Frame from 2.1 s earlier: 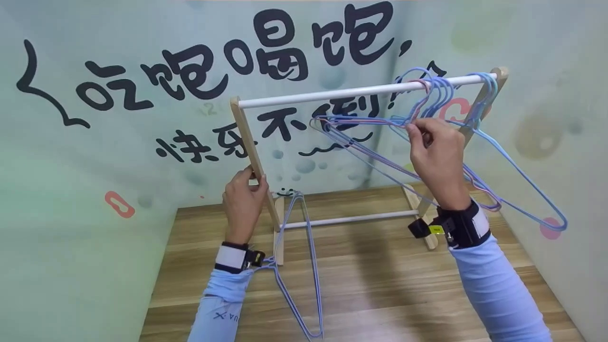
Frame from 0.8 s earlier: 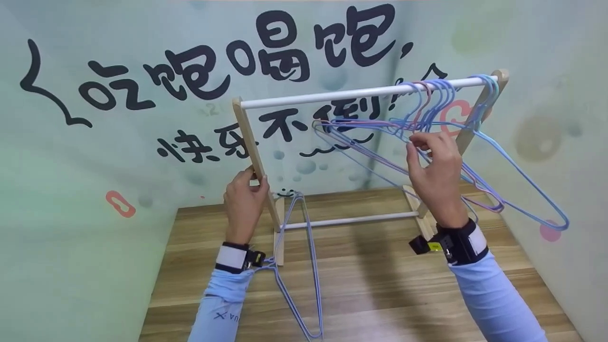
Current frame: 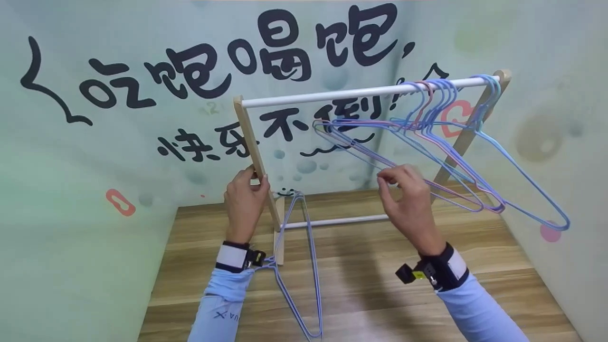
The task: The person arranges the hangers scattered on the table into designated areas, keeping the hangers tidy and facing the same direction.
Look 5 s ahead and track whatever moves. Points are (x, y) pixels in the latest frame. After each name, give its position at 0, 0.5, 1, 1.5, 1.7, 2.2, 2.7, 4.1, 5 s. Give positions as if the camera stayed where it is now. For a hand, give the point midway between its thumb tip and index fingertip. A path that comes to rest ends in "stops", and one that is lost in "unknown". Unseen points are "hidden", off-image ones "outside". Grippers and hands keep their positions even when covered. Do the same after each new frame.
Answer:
right hand: (377, 171) (354, 193) (336, 211) (322, 227) (314, 235) (292, 257) (278, 274) (280, 277) (288, 274)

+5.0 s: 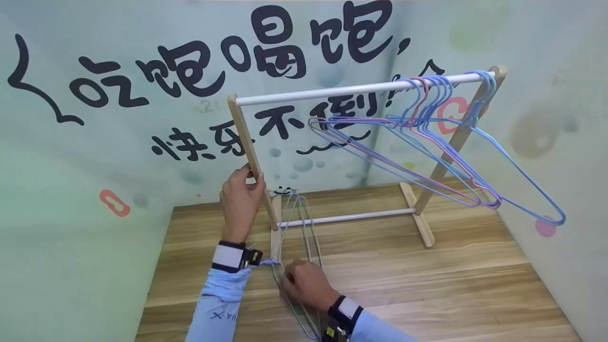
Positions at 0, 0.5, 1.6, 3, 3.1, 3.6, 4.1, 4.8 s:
light blue wire hanger: (302, 263) (307, 259) (328, 246) (351, 220) (352, 218) (359, 209) (362, 200) (377, 178)
right hand: (286, 273) (292, 268) (324, 244) (361, 209) (364, 207) (373, 198) (380, 190) (396, 168)

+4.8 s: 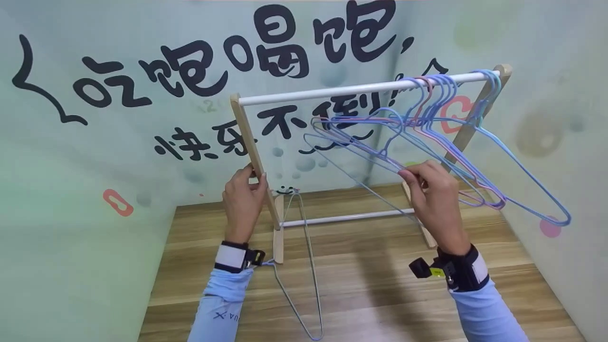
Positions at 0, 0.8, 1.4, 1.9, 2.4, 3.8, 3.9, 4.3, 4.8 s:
light blue wire hanger: (380, 178) (395, 157) (403, 147) (397, 152) (391, 160) stops
right hand: (399, 168) (414, 146) (418, 135) (410, 138) (405, 145) (383, 179) (372, 187) (351, 205) (334, 224)

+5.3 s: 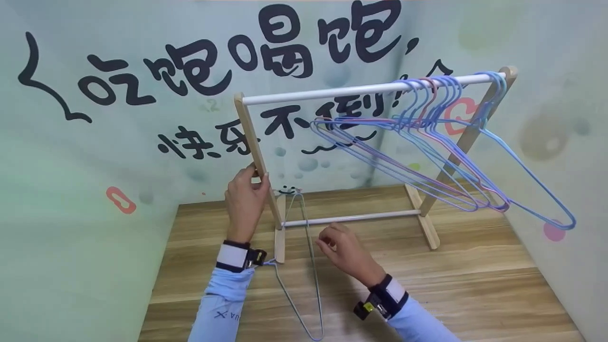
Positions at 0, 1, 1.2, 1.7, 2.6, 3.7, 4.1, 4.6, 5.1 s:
light blue wire hanger: (297, 266) (297, 266) (297, 266) (297, 266) (297, 266) (298, 266) (301, 266) (307, 262) (320, 251)
right hand: (316, 236) (294, 260) (290, 263) (288, 268) (278, 272) (277, 270) (282, 270) (291, 264) (310, 251)

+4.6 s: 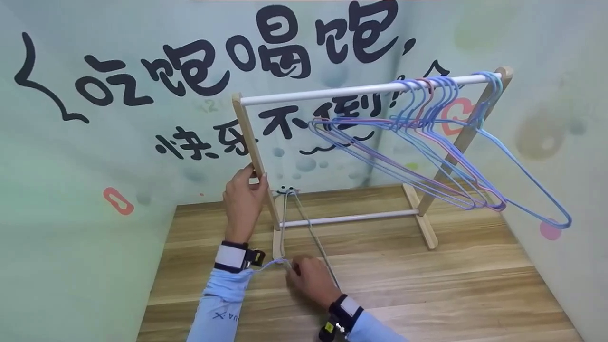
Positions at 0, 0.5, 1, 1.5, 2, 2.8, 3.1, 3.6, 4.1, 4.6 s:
light blue wire hanger: (306, 262) (318, 251) (326, 239) (330, 231) (339, 224) (348, 202) (353, 196) (355, 190) (358, 187) (359, 184)
right hand: (290, 264) (309, 251) (323, 234) (336, 222) (346, 210) (358, 190) (364, 184) (368, 178) (370, 176) (372, 171)

